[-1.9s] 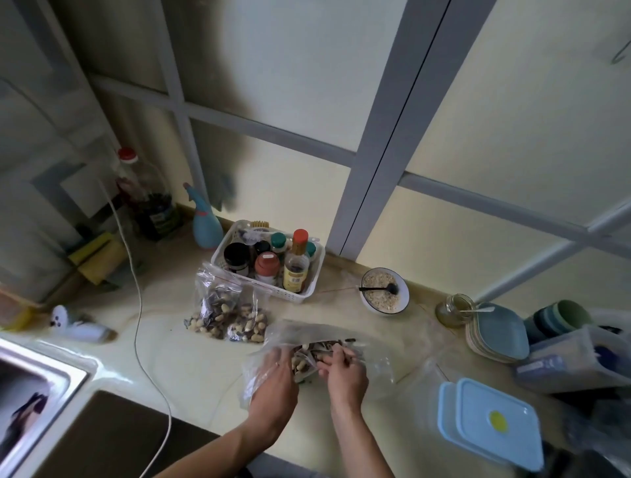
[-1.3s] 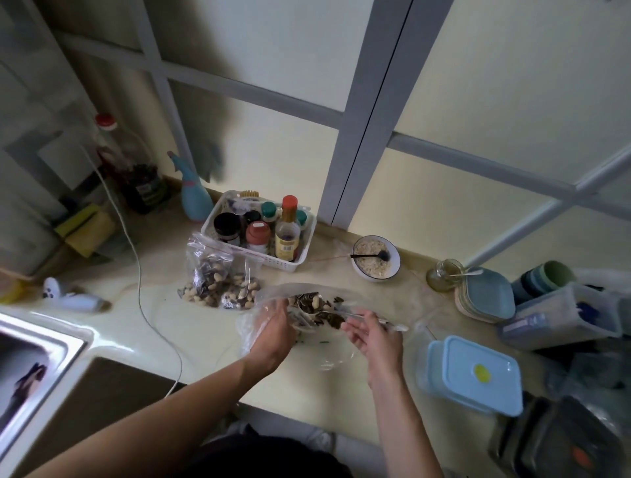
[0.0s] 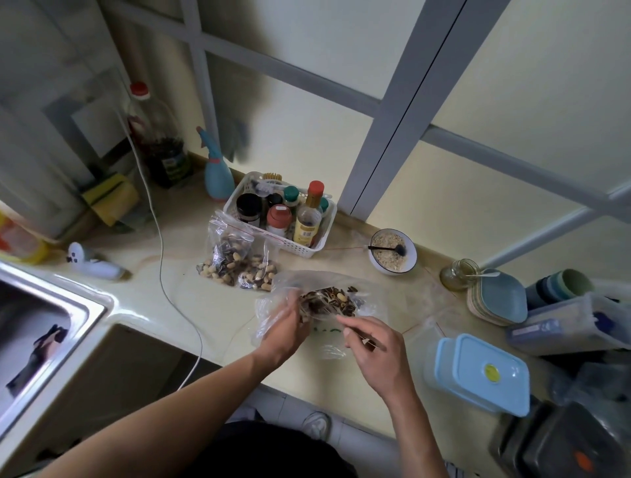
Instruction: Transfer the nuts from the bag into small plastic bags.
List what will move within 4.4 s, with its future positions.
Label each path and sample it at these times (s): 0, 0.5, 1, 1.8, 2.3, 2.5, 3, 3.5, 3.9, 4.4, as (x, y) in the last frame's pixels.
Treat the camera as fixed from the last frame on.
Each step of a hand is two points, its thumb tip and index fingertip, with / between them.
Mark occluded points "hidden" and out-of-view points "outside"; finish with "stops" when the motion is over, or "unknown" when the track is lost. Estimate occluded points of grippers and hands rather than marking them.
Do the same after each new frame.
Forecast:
metal spoon: (340, 322) (351, 307) (352, 300) (335, 296) (335, 299) (347, 294) (357, 298) (328, 315) (355, 301) (367, 301)
large translucent nut bag with green print: (320, 310) (323, 307) (326, 303) (320, 300) (320, 300) (319, 298) (328, 301) (329, 300) (325, 307) (328, 306)
small clear zip bag: (301, 313) hidden hidden (303, 302) (302, 308) (309, 307) (315, 302) (316, 306) stops
right hand: (348, 332)/(337, 320) (369, 313)/(359, 307) (370, 292)/(349, 303) (340, 289)/(337, 287) (353, 300)/(340, 299) (373, 291)/(359, 291) (393, 284)/(370, 292) (339, 317)/(326, 311) (370, 305)/(358, 296) (383, 304)/(375, 300)

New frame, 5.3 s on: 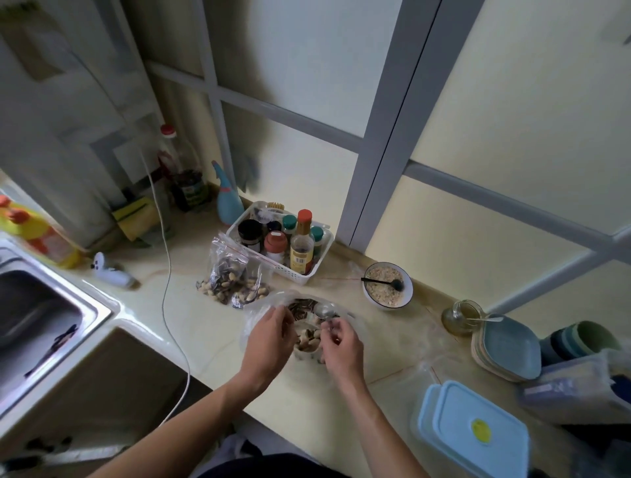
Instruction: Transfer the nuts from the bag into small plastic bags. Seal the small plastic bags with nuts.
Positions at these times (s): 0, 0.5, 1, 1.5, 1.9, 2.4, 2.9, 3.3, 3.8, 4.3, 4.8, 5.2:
small clear zip bag: (307, 337) (305, 359) (292, 343) (237, 289) (240, 282) stops
left hand: (288, 330)/(289, 331) (282, 344)/(285, 346) (277, 321)/(294, 331) (244, 321)/(255, 339) (243, 327)/(249, 340) (296, 349)/(299, 371) (333, 354)/(333, 382) (366, 404)/(369, 414) (380, 401)/(376, 391) (371, 392)/(371, 396) (337, 387)/(334, 395) (315, 371)/(317, 382)
right hand: (324, 327)/(323, 334) (321, 356)/(318, 359) (294, 316)/(293, 324) (236, 257)/(233, 261) (265, 292)/(261, 289) (348, 388)/(338, 377) (389, 373)/(381, 371) (382, 385)/(386, 368) (386, 379)/(384, 366) (409, 350)/(433, 347) (336, 303)/(335, 288) (338, 306)/(337, 294)

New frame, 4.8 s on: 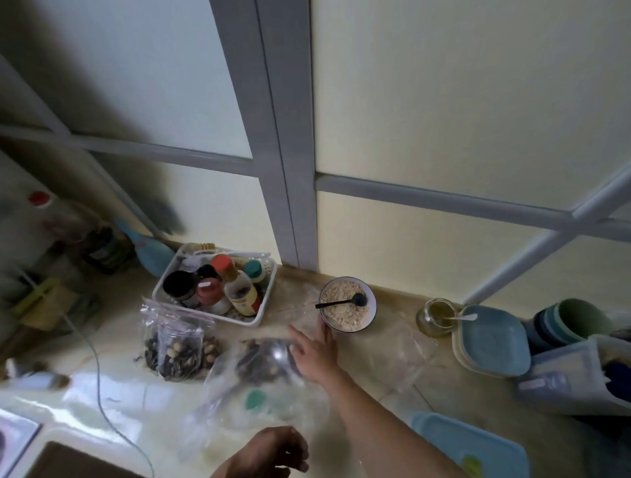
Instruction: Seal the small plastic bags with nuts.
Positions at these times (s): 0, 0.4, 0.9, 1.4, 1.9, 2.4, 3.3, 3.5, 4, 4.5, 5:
small clear zip bag: (299, 307) (298, 311) (299, 350) (252, 469) (207, 426) (176, 415) (208, 408) (232, 399) (235, 407) (222, 453) (223, 447)
left hand: (300, 459)/(301, 465) (276, 441)/(281, 452) (270, 426)/(278, 456) (257, 449)/(267, 454) (209, 423)/(211, 424) (169, 409)/(176, 416) (195, 396)/(190, 391) (203, 405)/(208, 391) (231, 410)/(225, 395) outside/(229, 450) (223, 467)/(213, 397)
right hand: (292, 342)/(289, 323) (296, 345)/(294, 329) (316, 370)/(306, 357) (265, 425)/(268, 439) (204, 441)/(205, 432) (186, 411)/(181, 419) (225, 411)/(231, 400) (253, 398)/(260, 387) (250, 423)/(233, 403) (243, 435)/(221, 441) (263, 448)/(263, 401)

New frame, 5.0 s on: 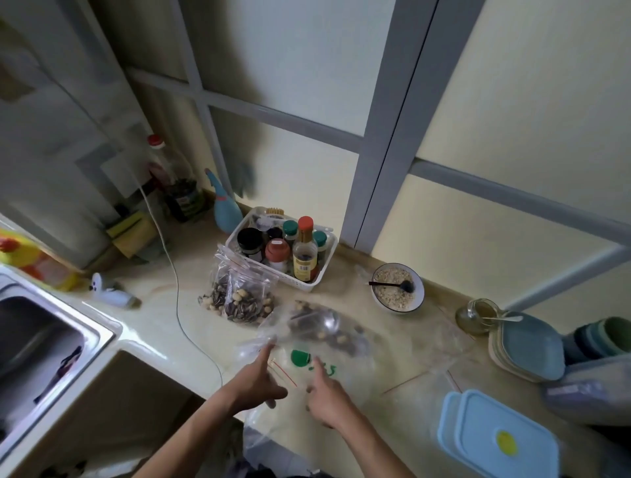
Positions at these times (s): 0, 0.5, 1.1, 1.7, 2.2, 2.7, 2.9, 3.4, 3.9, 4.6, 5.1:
metal spoon: (310, 324) (310, 324) (310, 324) (337, 326) (362, 327) (340, 320) (350, 330) (366, 335) (368, 347) (328, 334) (343, 338)
large translucent nut bag with green print: (314, 347) (313, 340) (312, 347) (315, 332) (327, 325) (324, 321) (324, 328) (321, 330) (324, 339) (302, 338) (310, 340)
small clear zip bag: (286, 379) (298, 350) (258, 337) (305, 359) (312, 333) (313, 340) (314, 345) (308, 332) (304, 345) (292, 368) (284, 384)
left hand: (286, 394)/(277, 338) (296, 350)/(297, 340) (256, 343)/(266, 330) (306, 357)/(311, 352) (305, 327)/(313, 332) (313, 329)/(323, 338) (302, 323)/(307, 336) (294, 315)/(289, 322) (292, 331)/(302, 338) (288, 349)/(288, 341) (299, 360)/(302, 330)
right hand: (319, 388)/(319, 351) (336, 361)/(323, 351) (258, 339)/(262, 348) (337, 340)/(341, 336) (355, 332)/(367, 331) (345, 316)/(335, 325) (366, 321)/(352, 332) (377, 327)/(380, 327) (366, 345)/(367, 351) (324, 322)/(321, 329) (339, 328)/(337, 336)

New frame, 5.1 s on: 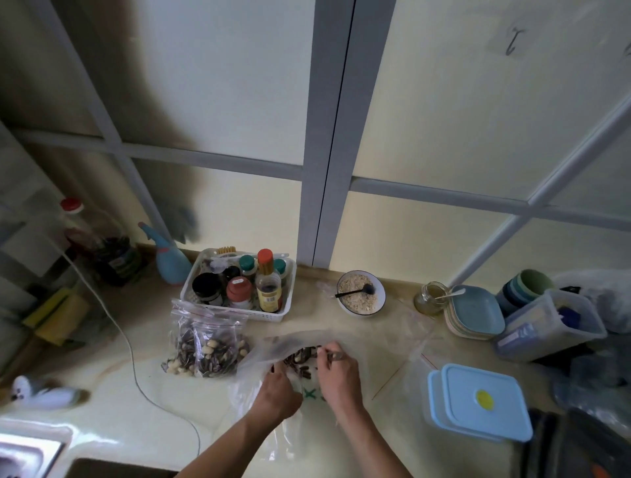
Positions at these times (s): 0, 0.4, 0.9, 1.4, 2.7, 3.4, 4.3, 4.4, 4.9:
metal spoon: (328, 357) (321, 353) (325, 349) (318, 350) (332, 354) (315, 366) (344, 338) (349, 337) (353, 358)
large translucent nut bag with green print: (298, 370) (294, 366) (295, 361) (296, 365) (300, 374) (288, 375) (299, 355) (304, 346) (306, 363)
small clear zip bag: (284, 424) (278, 424) (273, 407) (291, 384) (292, 376) (285, 385) (279, 362) (280, 349) (284, 360)
left hand: (293, 393)/(287, 363) (286, 396)/(281, 363) (271, 388)/(276, 379) (303, 377)/(294, 358) (299, 368)/(292, 345) (291, 388)/(272, 367) (274, 349)/(266, 344) (281, 343)/(275, 346) (269, 363)/(277, 361)
right hand: (323, 348)/(323, 357) (319, 346)/(310, 352) (331, 339)/(323, 348) (325, 337)/(323, 350) (346, 355)/(337, 353) (327, 358)/(318, 361) (354, 333)/(346, 334) (362, 328)/(356, 328) (361, 351)/(355, 350)

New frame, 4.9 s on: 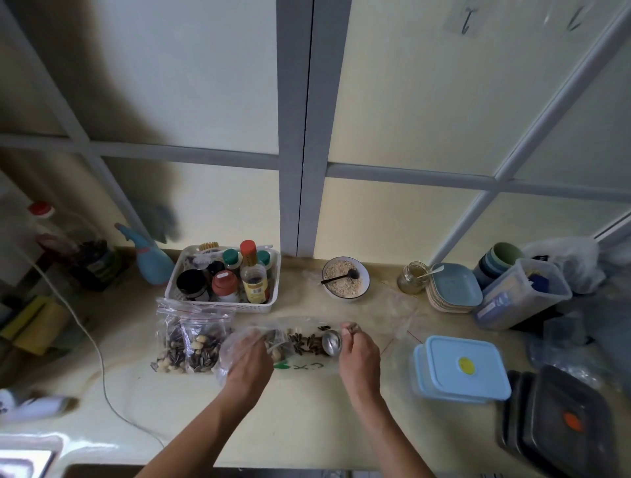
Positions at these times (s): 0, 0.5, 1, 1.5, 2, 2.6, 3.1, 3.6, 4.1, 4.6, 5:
metal spoon: (340, 337) (318, 340) (320, 346) (322, 352) (313, 349) (358, 359) (325, 344) (333, 329) (320, 335) (304, 334) (296, 345)
large translucent nut bag with green print: (296, 347) (295, 327) (303, 327) (299, 346) (289, 347) (299, 339) (286, 349) (282, 354) (279, 354) (271, 357) (274, 356)
small clear zip bag: (274, 347) (240, 313) (304, 333) (259, 335) (249, 326) (309, 337) (233, 338) (277, 361) (282, 364) (278, 360) (281, 366)
left hand: (260, 351)/(267, 348) (265, 329)/(262, 285) (324, 355)/(324, 316) (287, 341)/(289, 314) (283, 336)/(286, 324) (339, 362)/(346, 348) (250, 345)/(256, 340) (258, 383)/(261, 357) (265, 376)/(266, 354) (282, 367)/(264, 350) (267, 396)/(266, 358)
right hand: (348, 330)/(342, 331) (327, 334)/(326, 340) (331, 358)/(323, 355) (333, 346)/(323, 351) (322, 347)/(314, 350) (339, 359)/(331, 366) (339, 340)/(329, 346) (358, 320)/(345, 325) (338, 321)/(326, 330) (316, 325)/(308, 338) (301, 342)/(290, 343)

